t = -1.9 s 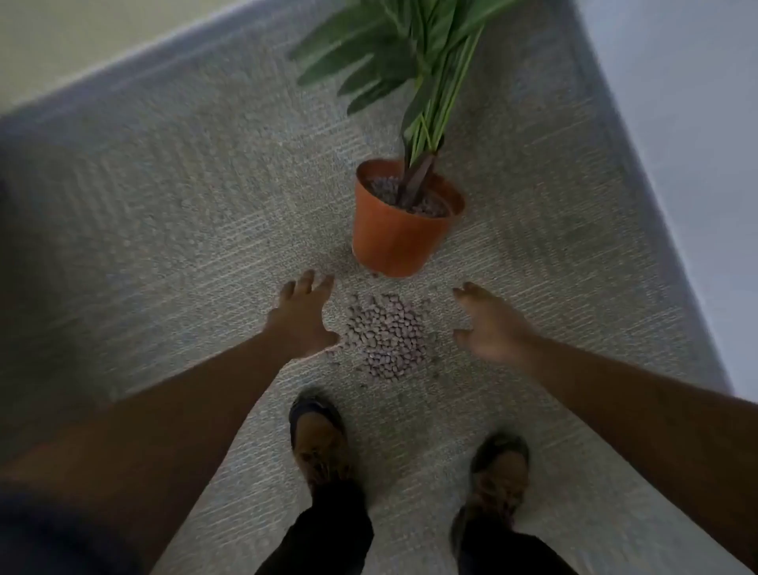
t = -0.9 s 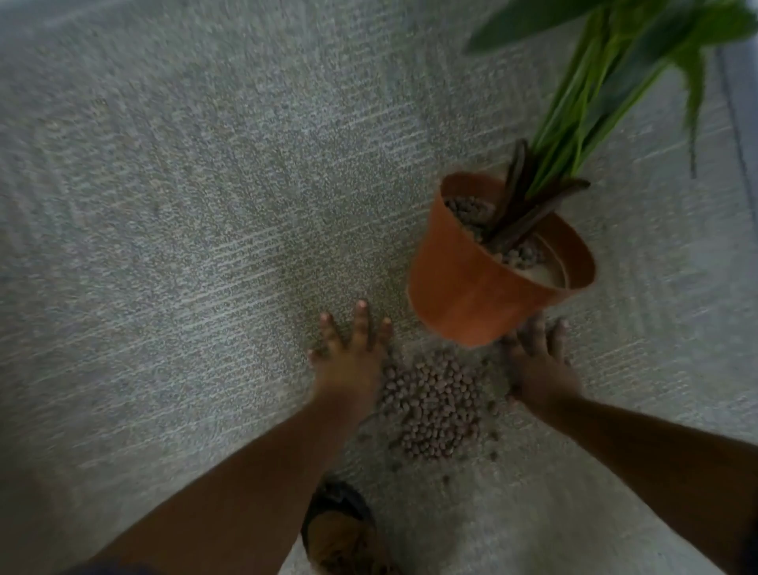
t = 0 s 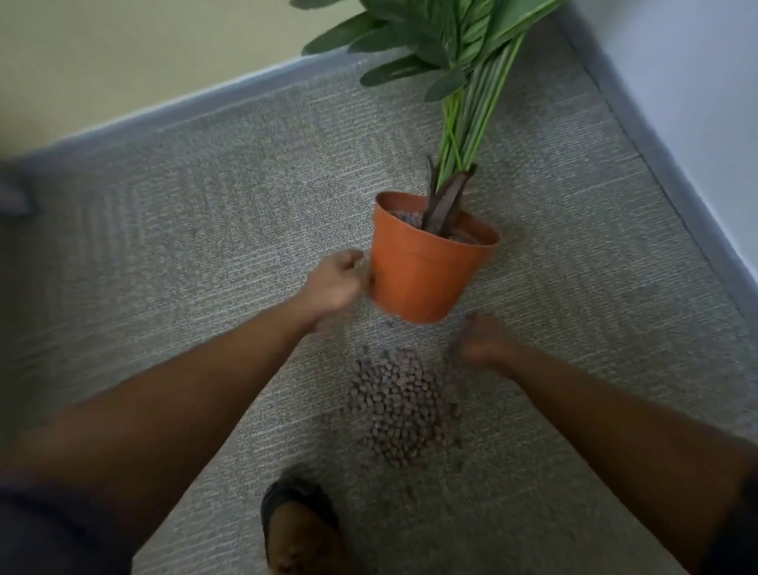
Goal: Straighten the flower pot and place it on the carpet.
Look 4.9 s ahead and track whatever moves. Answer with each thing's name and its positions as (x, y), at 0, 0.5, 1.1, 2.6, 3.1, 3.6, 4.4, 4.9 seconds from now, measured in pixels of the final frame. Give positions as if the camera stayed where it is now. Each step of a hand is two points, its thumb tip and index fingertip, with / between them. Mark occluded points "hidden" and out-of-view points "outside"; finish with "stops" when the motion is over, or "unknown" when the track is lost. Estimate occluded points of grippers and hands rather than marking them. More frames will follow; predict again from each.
orange flower pot with green plant: (428, 258) (428, 263) (424, 272) (443, 197) (452, 162) (452, 165) (440, 178) (446, 174)
left hand: (374, 263)/(377, 254) (409, 222)/(405, 224) (384, 261)/(383, 247) (407, 224)/(401, 198) (408, 189)/(412, 153) (406, 197)/(413, 160) (389, 203)/(397, 174) (395, 190)/(372, 151)
right hand: (453, 335)/(457, 325) (464, 241)/(463, 251) (450, 287)/(453, 266) (457, 231)/(462, 222) (455, 198)/(464, 191) (454, 204)/(464, 193) (436, 229)/(440, 211) (448, 227)/(458, 214)

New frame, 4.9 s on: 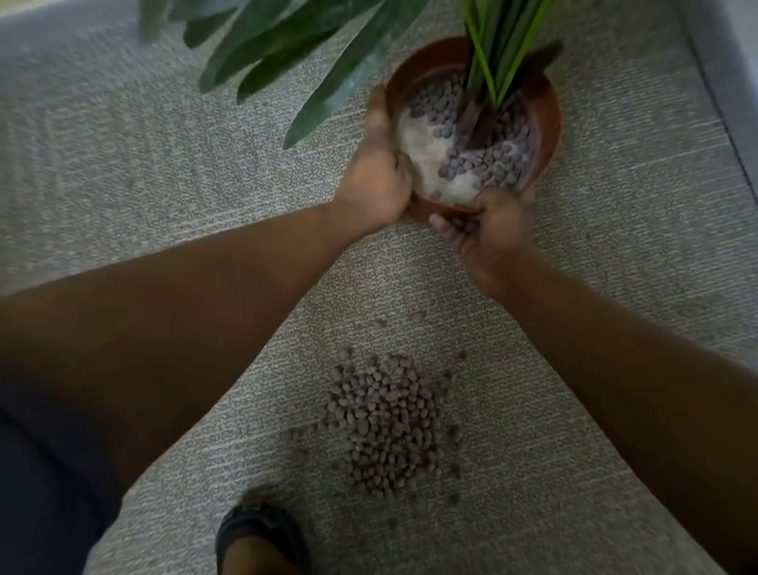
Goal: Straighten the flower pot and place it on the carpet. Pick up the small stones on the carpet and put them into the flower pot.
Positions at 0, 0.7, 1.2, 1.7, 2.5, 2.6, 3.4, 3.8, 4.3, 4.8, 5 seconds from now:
orange flower pot with green plant: (473, 128) (466, 142) (462, 157) stops
handful of small brown stones: hidden hidden hidden hidden hidden hidden (420, 314) hidden hidden hidden (400, 228)
left hand: (400, 146)/(369, 82) (414, 174)/(381, 93) (385, 318)/(377, 306) (371, 343)/(375, 324) (382, 329)/(387, 333) (380, 328)/(385, 332) (344, 304)/(346, 237) (335, 331)/(344, 242) (326, 327)/(342, 243) (330, 333)/(344, 243) (329, 338)/(343, 243)
right hand: (468, 204)/(480, 186) (456, 213)/(460, 190) (432, 310)/(436, 288) (451, 357)/(460, 338) (417, 324)/(410, 319) (415, 329)/(411, 324) (412, 320)/(407, 307) (343, 372)/(328, 338) (338, 365)/(334, 359) (346, 340)/(347, 334) (380, 220)/(384, 226)

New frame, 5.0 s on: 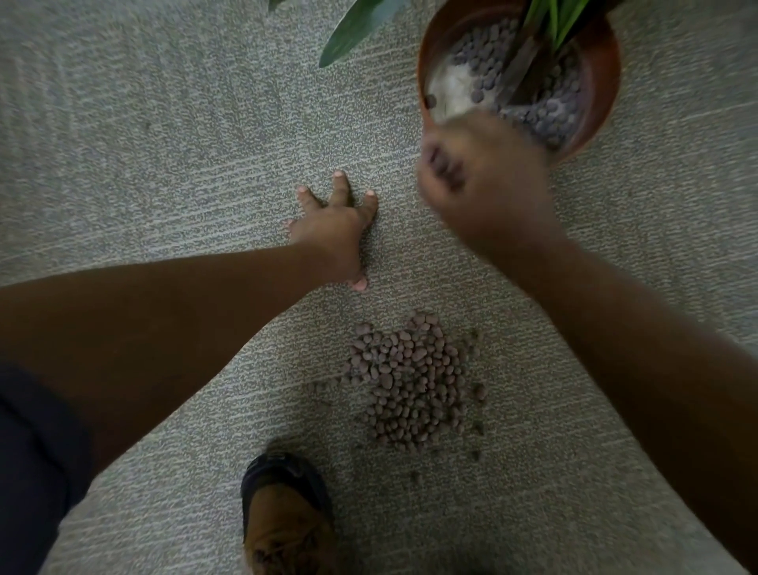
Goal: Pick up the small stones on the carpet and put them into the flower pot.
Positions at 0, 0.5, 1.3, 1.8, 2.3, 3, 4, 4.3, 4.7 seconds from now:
handful of small brown stones: hidden hidden hidden (419, 330) (429, 276) hidden hidden hidden hidden
right hand: (426, 155)/(428, 164) (478, 139)/(473, 119) (424, 335)/(413, 333) (428, 335)/(419, 338) (420, 269)/(417, 271) (450, 212)/(440, 201) (423, 340)/(408, 342) (420, 334)/(406, 333) (431, 322)/(422, 329)

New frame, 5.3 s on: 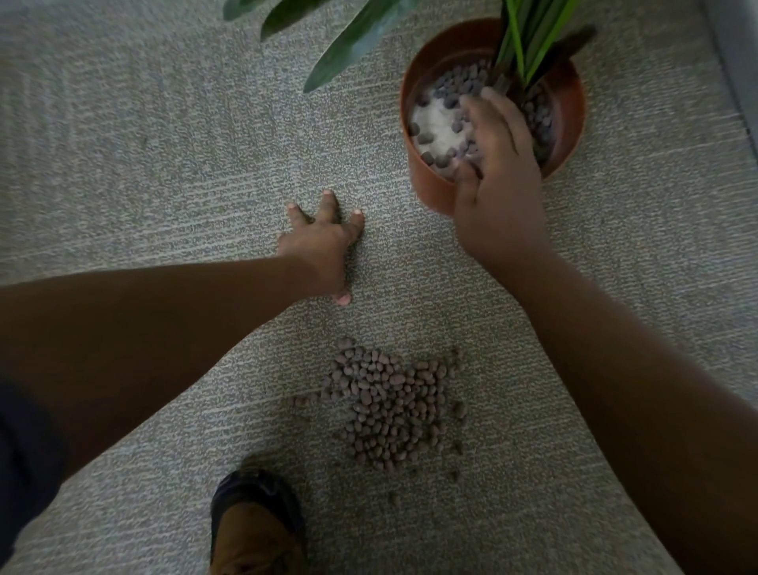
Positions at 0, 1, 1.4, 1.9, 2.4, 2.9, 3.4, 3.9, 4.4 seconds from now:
handful of small brown stones: hidden hidden (384, 324) (492, 171) hidden hidden hidden hidden hidden
handful of small brown stones: hidden hidden hidden hidden hidden hidden hidden (385, 352) (479, 158)
right hand: (463, 159)/(471, 104) (354, 368)/(335, 354) (373, 328)/(366, 328) (502, 128)/(468, 135) (521, 114)/(481, 140) (389, 327)/(378, 313) (379, 370)/(353, 355) (384, 353)/(377, 360) (481, 144)/(473, 133)

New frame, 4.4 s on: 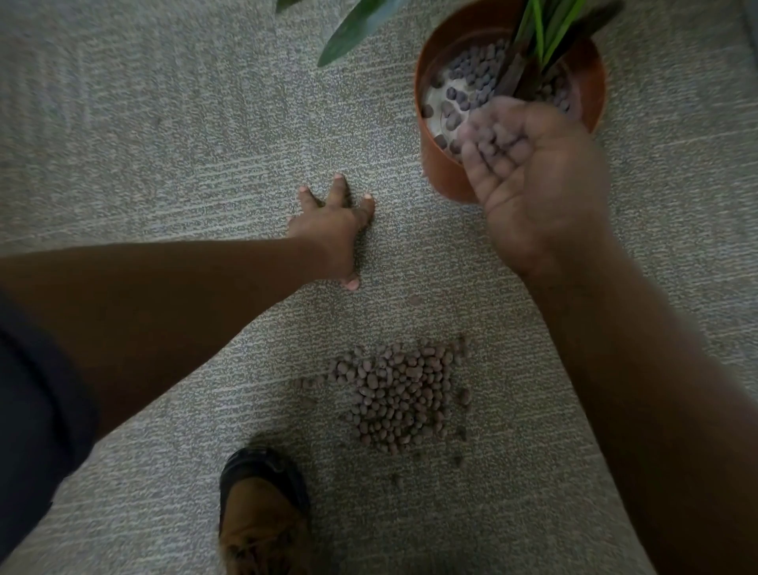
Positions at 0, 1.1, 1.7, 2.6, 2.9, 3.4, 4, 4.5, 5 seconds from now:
handful of small brown stones: hidden hidden hidden hidden (420, 329) (516, 118) hidden hidden hidden
right hand: (496, 125)/(488, 113) (419, 318)/(416, 319) (424, 356)/(407, 347) (418, 338)/(408, 337) (421, 326)/(417, 329) (484, 128)/(486, 118) (475, 185)/(465, 183) (452, 350)/(434, 319) (446, 347)/(441, 339)

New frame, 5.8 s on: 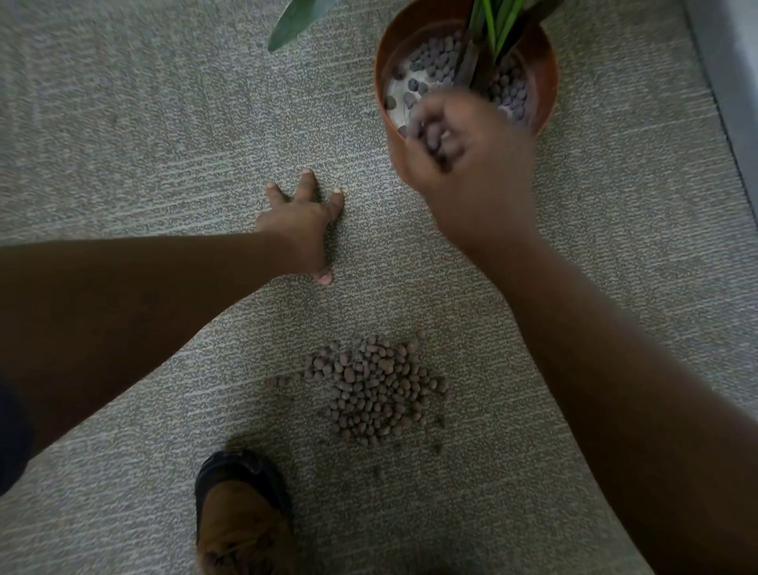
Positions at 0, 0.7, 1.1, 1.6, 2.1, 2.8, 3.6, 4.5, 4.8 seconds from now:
handful of small brown stones: (438, 139) (425, 109) hidden hidden hidden hidden hidden hidden hidden
handful of small brown stones: hidden hidden hidden hidden hidden hidden hidden (414, 300) (453, 145)
right hand: (417, 131)/(420, 137) (424, 100)/(421, 85) (440, 111)/(428, 104) (394, 369)/(381, 319) (398, 355)/(386, 346) (380, 360)/(371, 333) (385, 351)/(371, 335) (398, 305)/(393, 303) (432, 145)/(424, 138)

